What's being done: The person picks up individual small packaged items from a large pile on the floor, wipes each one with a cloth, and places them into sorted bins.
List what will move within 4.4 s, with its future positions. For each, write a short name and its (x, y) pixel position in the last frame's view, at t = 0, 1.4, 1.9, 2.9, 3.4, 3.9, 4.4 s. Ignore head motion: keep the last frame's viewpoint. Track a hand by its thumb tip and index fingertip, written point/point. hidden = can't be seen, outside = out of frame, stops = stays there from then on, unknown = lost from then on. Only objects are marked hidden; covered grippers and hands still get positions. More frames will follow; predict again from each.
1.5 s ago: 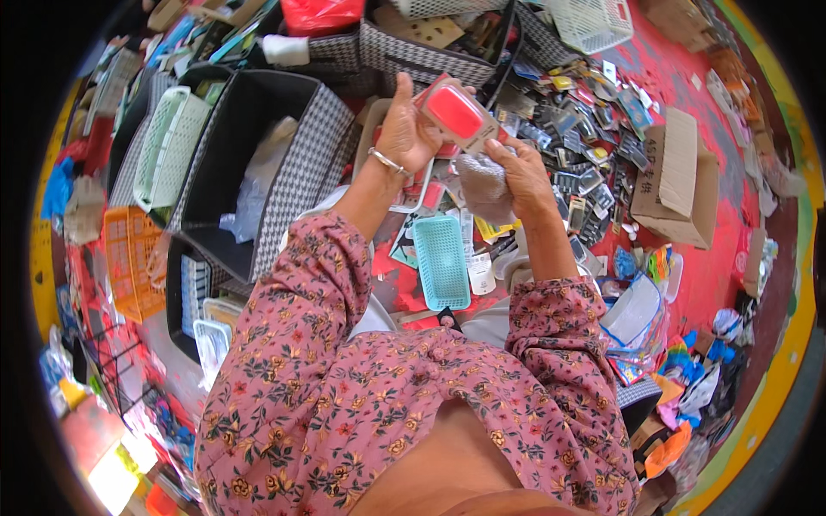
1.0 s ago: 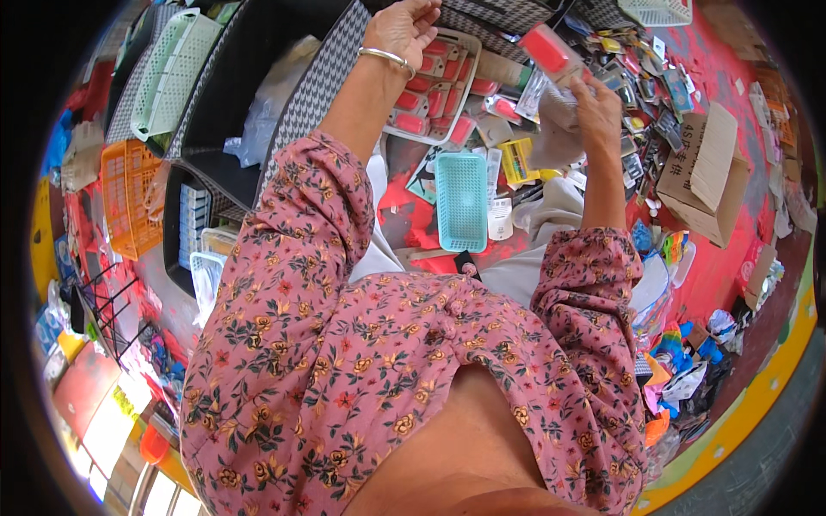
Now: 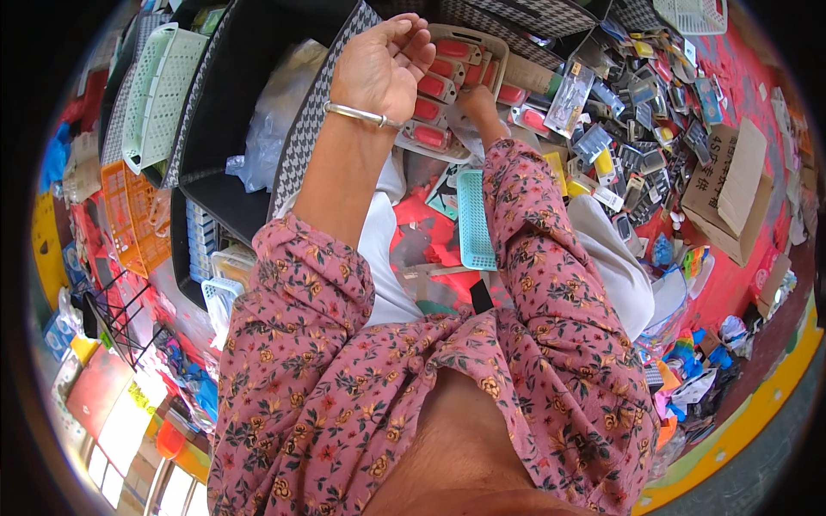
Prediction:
grey wiping cloth: (462, 129) (525, 131) (530, 160) (639, 152) (641, 112) (544, 84) (516, 99)
pink item in blister pack: (530, 119) (554, 92) (536, 108) (561, 171) (570, 180) (552, 122) (522, 85)
left hand: (391, 29)/(398, 25) (440, 39)/(447, 32) (515, 49)/(550, 73) (519, 48)/(558, 86) (507, 44)/(558, 114) (486, 29)/(541, 58) (473, 34)/(518, 51)
right hand: (451, 97)/(455, 95) (532, 97)/(542, 105) (542, 109)/(552, 96) (576, 80)/(587, 79) (563, 74)/(574, 73) (559, 69)/(568, 69) (522, 84)/(529, 78)

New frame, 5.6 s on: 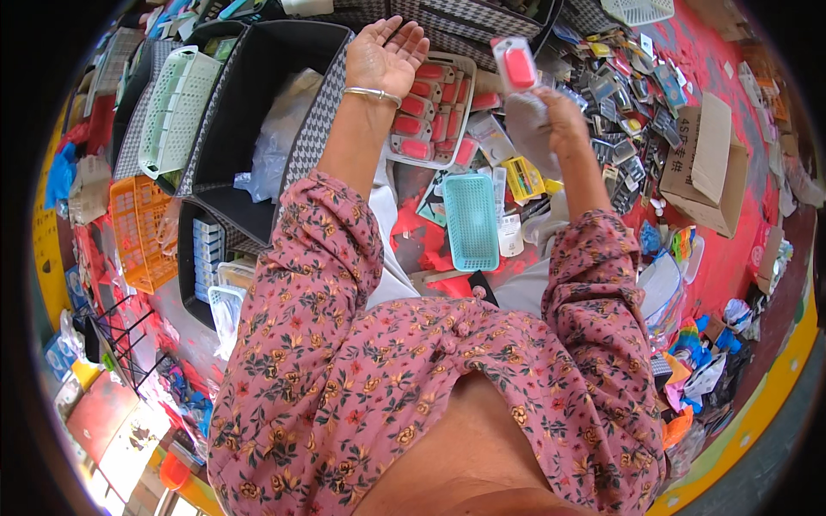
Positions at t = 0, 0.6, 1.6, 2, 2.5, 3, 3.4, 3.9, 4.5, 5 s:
grey wiping cloth: (529, 129) (446, 149) (477, 141) (448, 137) (479, 139) (536, 128) (563, 133) (509, 93) (478, 76) (538, 133)
pink item in blister pack: (516, 66) (457, 92) stops
pink item in blister pack: (485, 101) (485, 101) (485, 101) (485, 101) (473, 106) (516, 84) (522, 121) (509, 137) (480, 100) (457, 75)
left hand: (378, 25)/(394, 21) (392, 39)/(406, 33) (418, 52)/(428, 47) (431, 55)/(440, 51) (424, 63)/(434, 60) (444, 63)/(454, 60) (516, 80)/(547, 117) (507, 80)/(534, 106) (481, 70)/(508, 86) (430, 43)/(483, 57)
right hand: (533, 91)/(529, 92) (457, 111)/(455, 112) (440, 117)/(441, 114) (445, 114)/(443, 110) (487, 104)/(496, 115) (542, 88)/(538, 92) (549, 91)/(545, 96) (518, 77)/(523, 76) (478, 76)/(487, 68) (549, 80)/(545, 79)

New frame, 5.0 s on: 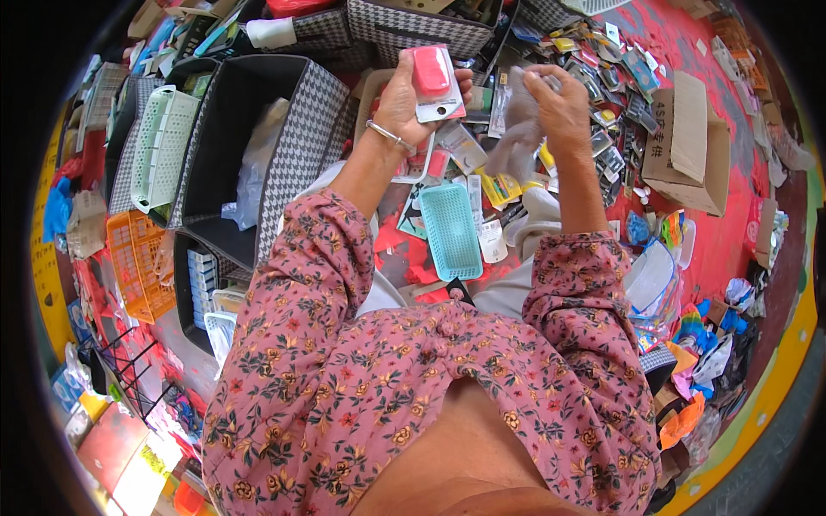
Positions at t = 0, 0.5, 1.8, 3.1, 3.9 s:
grey wiping cloth: (518, 132) (457, 164) (426, 191) (451, 195) (536, 139)
pink item in blister pack: (434, 81) (432, 75) (426, 143) (433, 142) hidden
pink item in blister pack: (438, 164) hidden hidden (450, 166) (505, 118)
left hand: (405, 54)/(458, 64) (401, 51)/(450, 51) (367, 58)/(378, 57) (380, 65)/(388, 62) (481, 79)/(495, 95)
right hand: (523, 78)/(519, 78) (490, 112)/(488, 113) (434, 160)/(427, 160) (463, 158)/(472, 161) (544, 81)/(542, 87)

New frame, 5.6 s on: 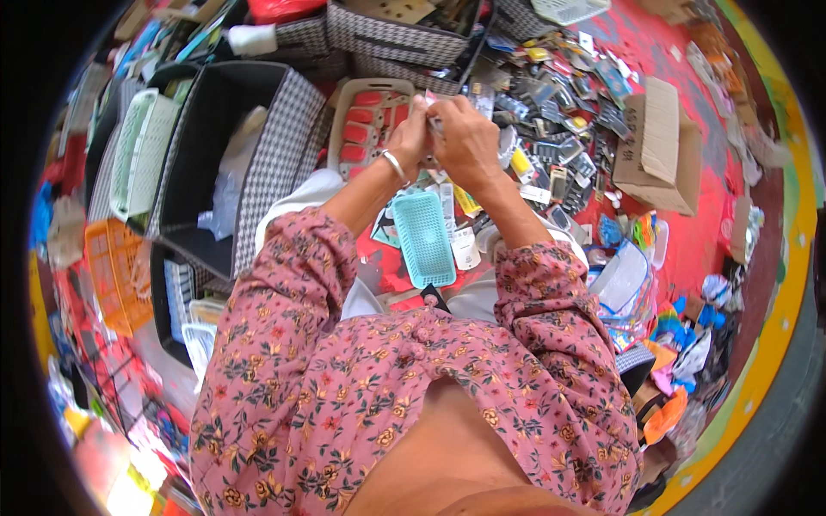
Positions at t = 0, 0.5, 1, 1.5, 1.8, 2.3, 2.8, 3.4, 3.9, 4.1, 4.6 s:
grey wiping cloth: (503, 142) (496, 146) (407, 143) (454, 148) (510, 128) (499, 148) (485, 140) (428, 202) (393, 157) (395, 152) (366, 161)
pink item in blister pack: (427, 108) (422, 111) (416, 99) (429, 116) (438, 117) (420, 105) (476, 65) (413, 159) (400, 110) (411, 107) hidden
left hand: (414, 96)/(441, 118) (402, 83)/(440, 98) (404, 82)/(434, 93) (424, 93)/(442, 102) (440, 108)/(444, 107) (414, 87)/(433, 92) (365, 74)/(382, 76) (305, 75)/(314, 69) (316, 87)/(325, 77) (328, 85)/(337, 75) (336, 92)/(343, 83)
right hand: (430, 129)/(432, 116) (503, 101)/(499, 96) (420, 150)/(422, 145) (458, 115)/(459, 111) (508, 98)/(506, 93) (499, 114)/(503, 126) (490, 101)/(490, 103) (423, 172)/(418, 177) (408, 128)/(392, 126) (414, 122)/(401, 119) (375, 148)/(378, 139)

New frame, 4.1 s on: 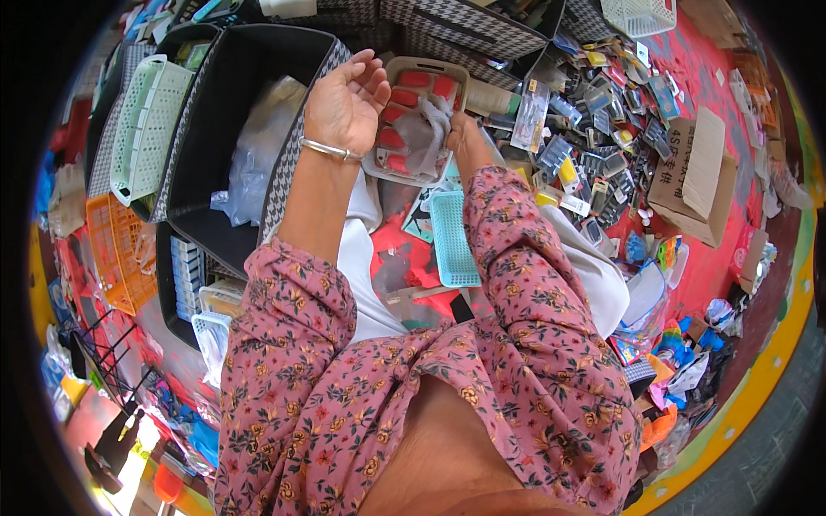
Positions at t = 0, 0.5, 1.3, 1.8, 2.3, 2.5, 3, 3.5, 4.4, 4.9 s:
grey wiping cloth: (422, 135) (391, 143) (412, 136) (444, 128) (463, 133) (473, 136) (484, 129) (454, 137) (423, 268) (515, 191)
left hand: (360, 66)/(371, 54) (369, 74)/(377, 64) (390, 85)/(399, 76) (396, 85)/(405, 77) (408, 76)/(420, 72) (429, 75)/(441, 75) (487, 100)/(517, 117) (468, 117)/(485, 127) (404, 125)/(394, 107) (428, 125)/(433, 111)
right hand: (446, 105)/(432, 101) (401, 131)/(406, 121) (435, 112)/(440, 115) (408, 115)/(410, 111) (423, 103)/(424, 107) (478, 97)/(480, 97) (495, 145)/(505, 124) (452, 158)/(475, 117) (421, 261)/(419, 253) (520, 178)/(527, 177)

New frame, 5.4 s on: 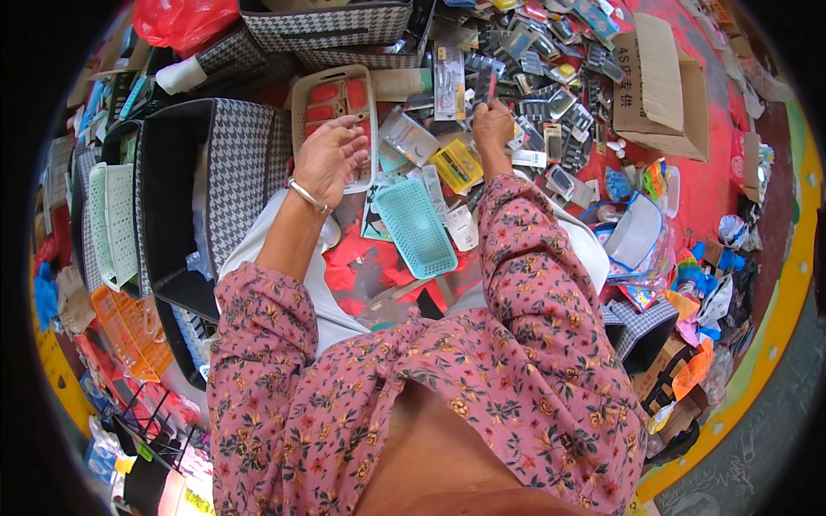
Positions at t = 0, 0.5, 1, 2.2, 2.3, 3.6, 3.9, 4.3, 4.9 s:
grey wiping cloth: (480, 139) (421, 89) (361, 92) (361, 88) (364, 118) (371, 115) (436, 135) (418, 105) (409, 175)
pink item in blister pack: (492, 88) (358, 81) (395, 140) (345, 112) (356, 99) (353, 94) (353, 93) (403, 41) (395, 130)
left hand: (350, 129)/(357, 118) (327, 73)/(376, 64) (374, 92)/(423, 101) (347, 107)/(382, 95) (324, 88)/(376, 89) (346, 77)/(381, 77) (331, 72)/(365, 69) (307, 64)/(324, 66) (241, 92)/(241, 84)
right hand: (481, 107)/(486, 112) (382, 139)/(390, 139) (374, 92)/(388, 81) (363, 131)/(363, 121) (369, 156)/(367, 148) (388, 127)/(388, 124) (432, 85)/(438, 95) (427, 64)/(423, 69) (414, 148)/(410, 148)

